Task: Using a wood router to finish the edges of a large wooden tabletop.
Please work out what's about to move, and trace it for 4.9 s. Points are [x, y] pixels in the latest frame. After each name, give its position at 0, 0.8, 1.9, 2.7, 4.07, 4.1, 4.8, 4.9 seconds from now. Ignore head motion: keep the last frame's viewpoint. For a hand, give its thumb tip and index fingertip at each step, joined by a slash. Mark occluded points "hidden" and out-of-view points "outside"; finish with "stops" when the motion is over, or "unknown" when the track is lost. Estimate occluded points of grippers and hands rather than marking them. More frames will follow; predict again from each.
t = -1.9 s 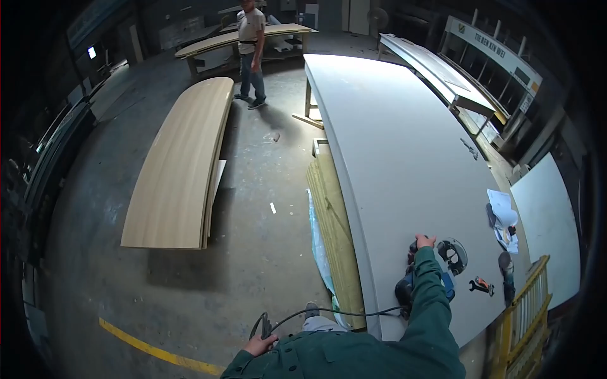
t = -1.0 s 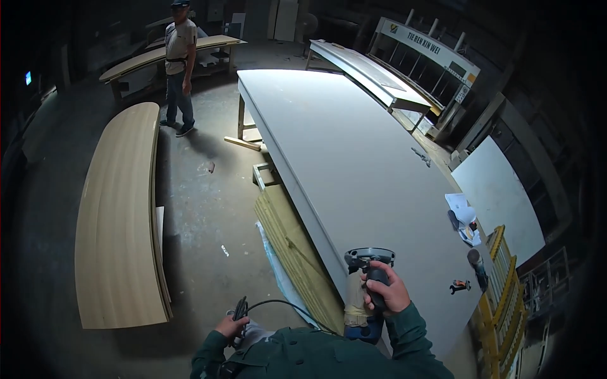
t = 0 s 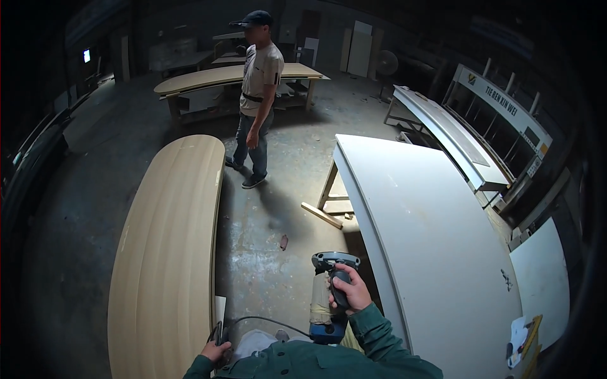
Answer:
blue plunge router wrapped in cardboard: [330, 298] [293, 154] [295, 86] [271, 65] [198, 82] [197, 82] [181, 85] [182, 86]
coiled black power cord: [218, 341] [237, 183] [261, 113] [260, 94] [191, 87] [190, 87] [167, 88] [167, 88]
left hand: [231, 345]/[227, 351] [244, 185]/[239, 190] [265, 114]/[263, 116] [261, 92]/[262, 94] [188, 88]/[194, 86] [187, 87]/[193, 86] [168, 86]/[172, 88] [168, 86]/[172, 88]
right hand: [333, 283]/[336, 269] [295, 151]/[299, 150] [293, 87]/[294, 87] [273, 63]/[270, 65] [200, 76]/[199, 79] [198, 76]/[197, 79] [189, 82]/[188, 85] [189, 84]/[189, 86]

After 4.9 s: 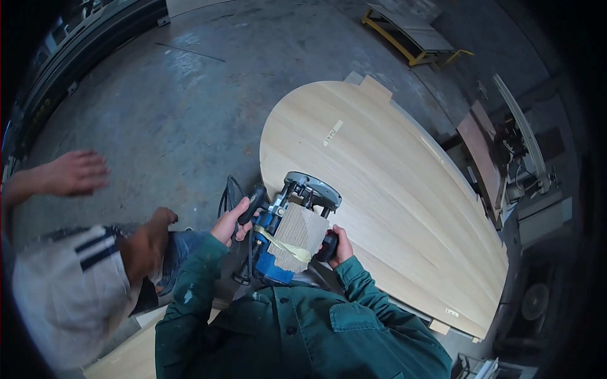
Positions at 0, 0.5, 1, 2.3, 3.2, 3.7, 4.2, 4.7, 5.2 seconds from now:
blue plunge router wrapped in cardboard: [295, 232] [289, 205] [293, 199] [302, 162] [290, 138] [290, 70] [325, 95] [336, 111] [374, 124]
coiled black power cord: [233, 205] [250, 161] [268, 133] [257, 89] [240, 137] [256, 76] [298, 58] [303, 68] [259, 117]
left hand: [244, 198]/[256, 215] [268, 150]/[270, 173] [292, 142]/[279, 159] [265, 79]/[261, 84] [243, 146]/[244, 153] [258, 69]/[273, 74] [301, 56]/[302, 75] [313, 67]/[312, 84] [276, 112]/[277, 118]
right hand: [336, 225]/[327, 234] [325, 227]/[315, 231] [320, 231]/[312, 228] [314, 177]/[323, 169] [310, 142]/[322, 134] [323, 67]/[334, 63] [348, 114]/[355, 113] [364, 132]/[366, 135] [372, 130]/[373, 134]

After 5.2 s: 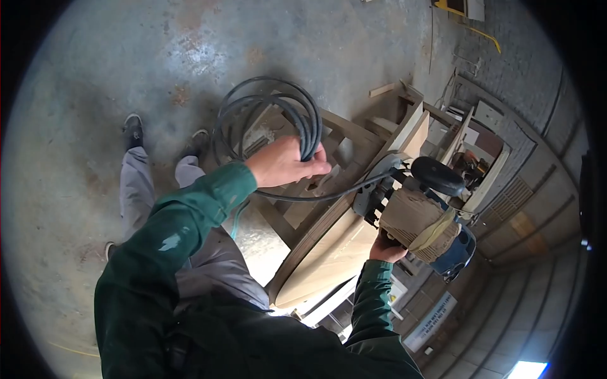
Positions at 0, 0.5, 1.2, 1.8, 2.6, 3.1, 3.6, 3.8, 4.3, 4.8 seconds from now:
blue plunge router wrapped in cardboard: [417, 220] [414, 217] [400, 208] [411, 190] [419, 188] [416, 187] [417, 191] [414, 192] [405, 203] [402, 210]
coiled black power cord: [268, 121] [287, 132] [285, 144] [201, 168] [164, 196] [162, 191] [165, 194] [188, 194] [300, 177] [305, 176]
left hand: [328, 170]/[317, 167] [312, 168]/[297, 161] [299, 176]/[289, 166] [215, 197]/[214, 181] [179, 217]/[176, 210] [176, 213]/[171, 206] [177, 214]/[172, 209] [208, 215]/[202, 212] [324, 202]/[312, 199] [324, 203]/[309, 196]
right hand: [412, 239]/[408, 223] [405, 242]/[403, 227] [402, 235]/[403, 225] [406, 223]/[404, 220] [405, 225]/[402, 219] [405, 225]/[402, 218] [408, 225]/[403, 224] [406, 226]/[403, 221] [403, 232]/[404, 225] [401, 237]/[400, 227]

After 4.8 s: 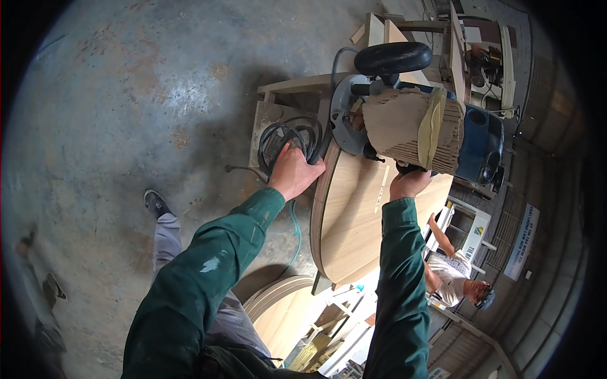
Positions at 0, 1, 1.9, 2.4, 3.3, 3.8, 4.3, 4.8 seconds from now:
blue plunge router wrapped in cardboard: [417, 129] [409, 124] [410, 123] [411, 125] [409, 120] [401, 102] [401, 97] [400, 95]
coiled black power cord: [289, 145] [294, 138] [294, 135] [289, 153] [281, 222] [276, 218] [275, 217] [280, 210]
left hand: [320, 161]/[305, 162] [317, 164]/[305, 159] [320, 159]/[302, 163] [316, 181]/[305, 174] [309, 248]/[300, 243] [312, 239]/[299, 235] [303, 229]/[293, 232] [304, 226]/[293, 228]
right hand: [430, 159]/[425, 149] [427, 157]/[427, 148] [426, 157]/[428, 149] [429, 157]/[425, 148] [431, 153]/[429, 146] [424, 147]/[425, 141] stops

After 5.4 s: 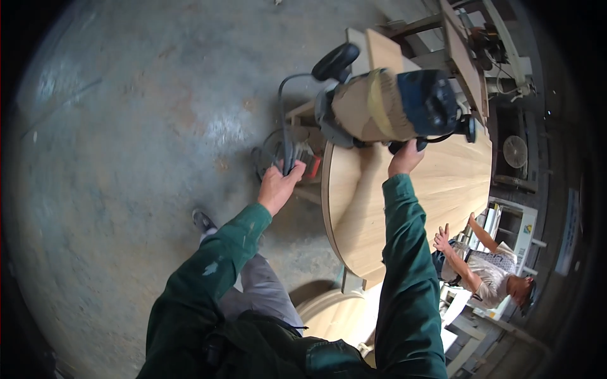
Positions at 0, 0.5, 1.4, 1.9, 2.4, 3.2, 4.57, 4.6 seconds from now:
blue plunge router wrapped in cardboard: [384, 106] [371, 113] [413, 105] [423, 111] stops
coiled black power cord: [278, 157] [293, 44] [411, 45] [405, 67] [392, 71] [369, 54] [297, 31] [298, 32]
left hand: [302, 168]/[302, 170] [320, 81]/[308, 61] [412, 61]/[400, 60] [428, 78]/[414, 75] [421, 81]/[408, 82] [347, 64]/[355, 60] [289, 6]/[283, 7] [288, 9]/[283, 9]
right hand: [415, 131]/[414, 126] [402, 136]/[407, 133] [409, 146]/[405, 146] [421, 138]/[410, 136] [399, 161]/[401, 178] [232, 127]/[252, 150] [183, 125]/[182, 133] [186, 122]/[186, 130]

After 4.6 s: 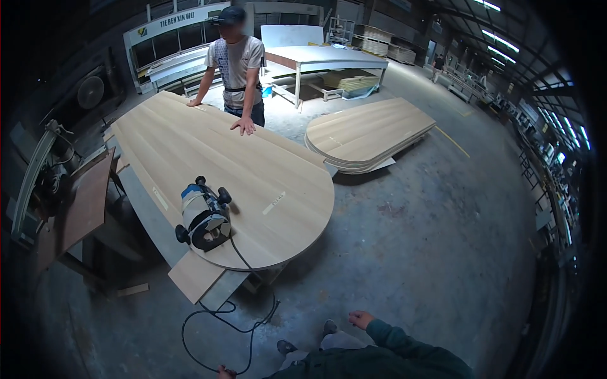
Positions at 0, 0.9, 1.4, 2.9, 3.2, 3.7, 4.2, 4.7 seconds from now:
coiled black power cord: [223, 339] [273, 340] [302, 365] [307, 284] stops
left hand: [215, 362]/[220, 364] [300, 372]/[297, 372] outside [301, 195]/[284, 190] [297, 173]/[283, 166] [302, 191]/[292, 182] [304, 194]/[300, 182] [305, 188]/[301, 178]
right hand: [350, 318]/[349, 316] [370, 288]/[370, 290] [361, 320]/[361, 320] [406, 258]/[406, 258] [402, 230]/[401, 232] [387, 249]/[385, 249] [364, 250]/[362, 249] [327, 217]/[323, 220]

